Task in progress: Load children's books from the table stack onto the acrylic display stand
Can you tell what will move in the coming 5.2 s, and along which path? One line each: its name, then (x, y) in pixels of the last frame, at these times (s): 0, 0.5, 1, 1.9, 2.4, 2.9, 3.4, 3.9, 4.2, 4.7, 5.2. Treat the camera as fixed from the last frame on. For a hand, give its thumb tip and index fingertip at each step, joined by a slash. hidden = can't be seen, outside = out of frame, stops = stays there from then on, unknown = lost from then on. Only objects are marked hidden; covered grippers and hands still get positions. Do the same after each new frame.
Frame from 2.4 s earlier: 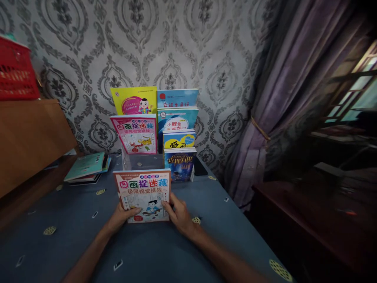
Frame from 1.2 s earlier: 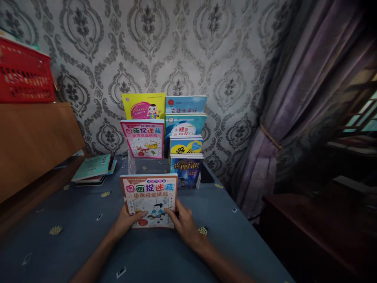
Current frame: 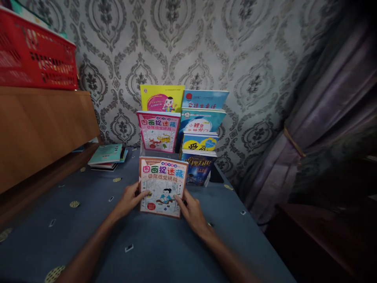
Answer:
brown-bordered white picture puzzle book: (162, 188) (159, 184) (156, 164) (156, 138) (156, 113) (156, 118) (154, 119) (154, 120) (157, 120) (160, 122) (160, 131)
left hand: (149, 192)/(149, 188) (149, 186)/(148, 181) (146, 166)/(144, 163) (148, 142)/(144, 140) (148, 123)/(146, 121) (146, 126)/(145, 123) (145, 126)/(143, 125) (144, 127)/(141, 126) (146, 127)/(142, 128) (147, 128)/(145, 126) (146, 133)/(145, 130)
right hand: (175, 196)/(174, 197) (174, 188)/(171, 190) (168, 166)/(169, 169) (171, 143)/(170, 146) (177, 125)/(176, 124) (176, 127)/(175, 127) (176, 126)/(172, 127) (176, 128)/(171, 128) (176, 130)/(173, 130) (177, 131)/(176, 130) (175, 135)/(174, 134)

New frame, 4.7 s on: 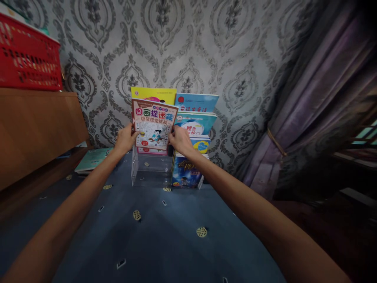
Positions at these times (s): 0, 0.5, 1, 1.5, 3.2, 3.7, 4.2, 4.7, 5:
brown-bordered white picture puzzle book: (153, 126) (153, 134) (151, 133) (152, 133) (153, 134) (153, 134) (150, 134) stops
left hand: (139, 132)/(137, 129) (139, 137)/(137, 134) (138, 135)/(136, 132) (139, 134)/(136, 132) (123, 90)/(141, 97) (115, 93)/(129, 101) (131, 130)/(131, 121) (131, 130)/(131, 122) (132, 132)/(131, 125)
right hand: (171, 134)/(169, 133) (168, 139)/(167, 138) (165, 140)/(164, 135) (159, 143)/(162, 126) (154, 149)/(153, 138) (154, 149)/(153, 138) (154, 144)/(154, 131) (165, 134)/(170, 115) (166, 133)/(169, 113)

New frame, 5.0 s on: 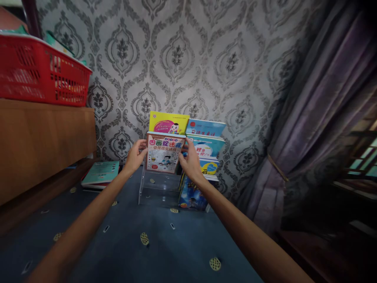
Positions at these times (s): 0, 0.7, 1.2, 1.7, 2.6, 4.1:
brown-bordered white picture puzzle book: (164, 154) (164, 153) (166, 152) (159, 137) (127, 111) hidden
left hand: (147, 149)/(147, 143) (151, 145)/(149, 147) (157, 142)/(156, 141) (146, 127)/(144, 127) (112, 106)/(113, 105) (159, 122)/(159, 120)

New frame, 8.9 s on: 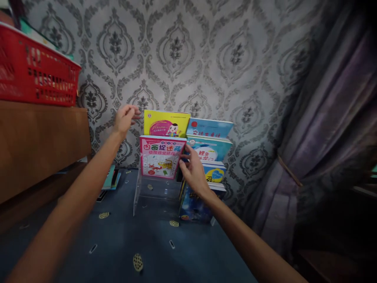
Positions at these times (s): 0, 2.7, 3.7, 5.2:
brown-bordered white picture puzzle book: hidden (147, 117) (161, 109) (165, 110)
left hand: (138, 110)/(139, 110) (148, 132)/(147, 128) (147, 120)/(151, 122) (149, 123)/(151, 124)

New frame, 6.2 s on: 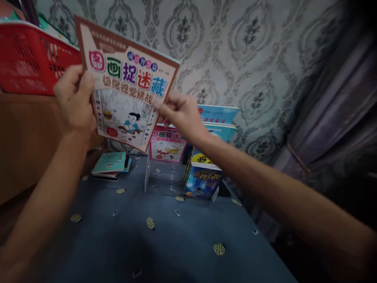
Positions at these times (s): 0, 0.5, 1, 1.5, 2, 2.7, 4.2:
brown-bordered white picture puzzle book: (127, 94) (158, 137) (168, 143) stops
left hand: (96, 74)/(97, 76) (135, 131)/(137, 130) (151, 138)/(153, 136) (152, 140)/(154, 137) (149, 136)/(151, 134) (152, 136)/(153, 141) (151, 139)/(152, 142)
right hand: (146, 107)/(155, 117) (180, 146)/(179, 150) (187, 146)/(186, 150) (188, 147)/(186, 149) (183, 145)/(184, 148) (187, 141)/(186, 134) (176, 152)/(172, 144)

